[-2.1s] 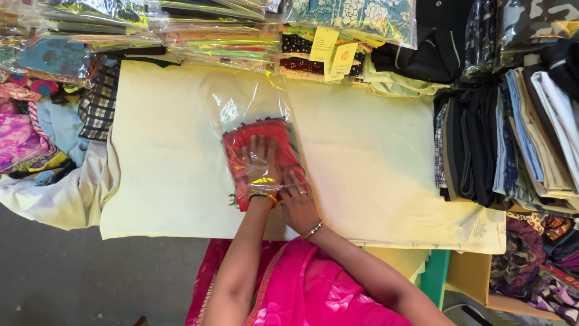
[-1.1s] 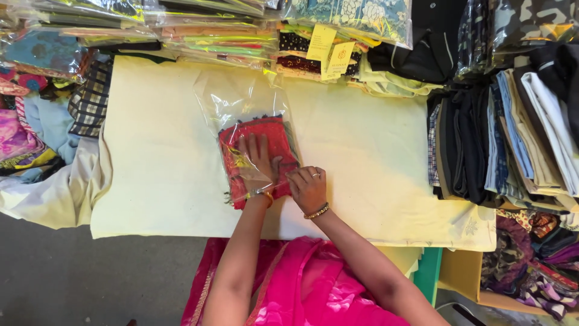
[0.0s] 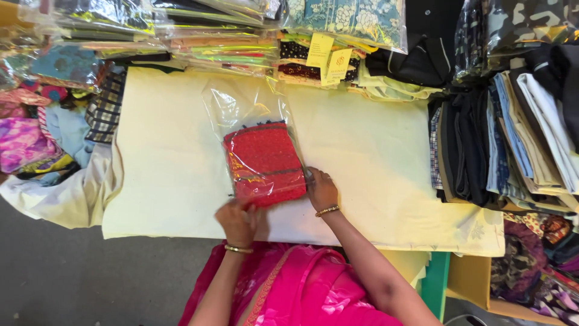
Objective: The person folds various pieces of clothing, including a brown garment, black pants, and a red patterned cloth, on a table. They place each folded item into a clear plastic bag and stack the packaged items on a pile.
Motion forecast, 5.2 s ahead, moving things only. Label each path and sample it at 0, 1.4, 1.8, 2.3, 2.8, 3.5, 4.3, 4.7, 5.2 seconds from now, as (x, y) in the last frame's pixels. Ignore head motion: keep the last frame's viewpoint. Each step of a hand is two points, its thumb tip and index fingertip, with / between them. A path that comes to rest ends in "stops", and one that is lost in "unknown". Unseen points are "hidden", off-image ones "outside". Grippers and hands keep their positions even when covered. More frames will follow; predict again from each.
clear plastic bag of folded red, blue and green cloths: (264, 161) (269, 167) (278, 174) (268, 175) (269, 176) (277, 164) (284, 132) (282, 131) (295, 134)
left hand: (252, 206)/(243, 198) (240, 81)/(250, 91) (266, 144)/(264, 140) (272, 190)/(263, 166) (204, 147)/(201, 149) (264, 190)/(266, 200) (267, 162)/(222, 118) (252, 141)/(241, 99) (256, 140)/(256, 122)
right hand: (310, 181)/(309, 167) (350, 180)/(344, 197) (326, 204)/(327, 200) (308, 176)/(319, 158) (319, 142)/(327, 131) (328, 147)/(333, 141) (325, 131)/(321, 142) (322, 151)/(341, 107) (346, 105)/(344, 106)

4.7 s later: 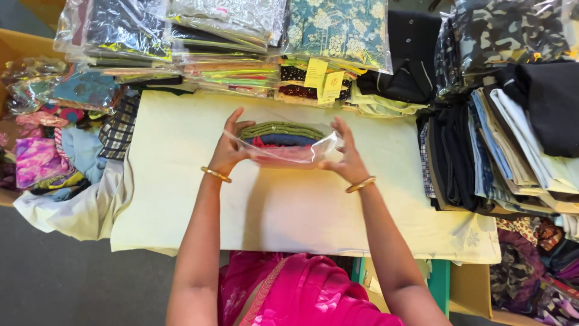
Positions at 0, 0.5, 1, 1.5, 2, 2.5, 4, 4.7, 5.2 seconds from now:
clear plastic bag of folded red, blue and green cloths: (283, 143) (296, 145) (297, 123) (291, 154) (290, 157) (288, 158) (285, 176) (190, 142) (176, 136)
left hand: (256, 153)/(246, 116) (260, 151)/(260, 134) (250, 107)/(249, 105) (257, 181)/(255, 187) (271, 192)/(280, 178) (273, 193)/(290, 179) (262, 185)/(249, 181) (150, 164)/(140, 163) (167, 123)/(151, 106)
right hand: (320, 160)/(336, 121) (340, 118)/(339, 120) (354, 96)/(352, 102) (321, 180)/(324, 179) (319, 173)/(321, 183) (301, 196)/(299, 175) (310, 184)/(316, 172) (208, 154)/(215, 145) (198, 151)/(208, 143)

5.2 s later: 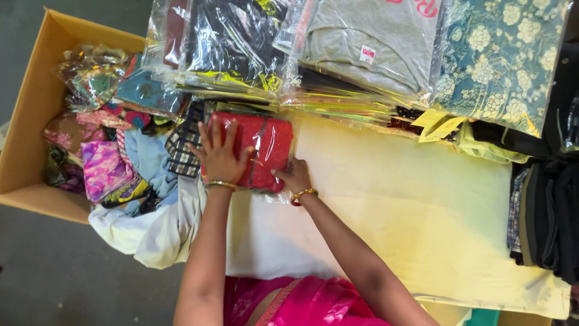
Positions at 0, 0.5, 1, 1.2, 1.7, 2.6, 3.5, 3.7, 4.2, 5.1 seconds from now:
left hand: (252, 147)/(234, 124) (246, 154)/(231, 130) (239, 164)/(207, 140) (240, 161)/(212, 135) (193, 114)/(165, 99) (345, 228)/(341, 213) outside (143, 311)/(140, 281) (180, 184)/(173, 182) (173, 169)/(168, 167)
right hand: (273, 172)/(281, 159) (255, 174)/(262, 142) (265, 181)/(281, 148) (265, 187)/(280, 152) (314, 189)/(324, 165) (328, 207)/(329, 181) (359, 238)/(357, 214) (357, 238)/(357, 213) (343, 244)/(354, 203) (337, 243)/(348, 200)

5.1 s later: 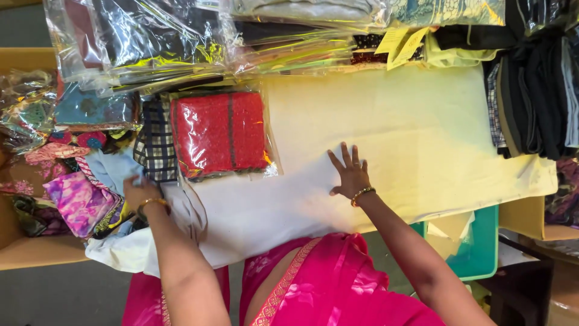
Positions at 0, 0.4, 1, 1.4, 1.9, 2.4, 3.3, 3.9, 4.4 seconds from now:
navy and beige checkered cloth: (157, 141) (151, 127) (311, 138) (343, 152) (370, 158) (370, 152) (386, 149) (374, 148) (374, 149)
left hand: (149, 181)/(143, 181) (143, 153)/(140, 153) (346, 166)/(352, 158) (366, 205)/(368, 171) (343, 167)/(337, 162) (338, 152)/(339, 144) (362, 164)/(371, 149) (374, 162)/(371, 140) (358, 154)/(351, 134)
right hand: (332, 197)/(329, 152) (329, 196)/(327, 152) (347, 167)/(347, 152) (372, 154)/(376, 145) (395, 152)/(401, 144) (398, 145)/(399, 139) (402, 158)/(399, 145) (384, 153)/(390, 130) (393, 145)/(402, 122)

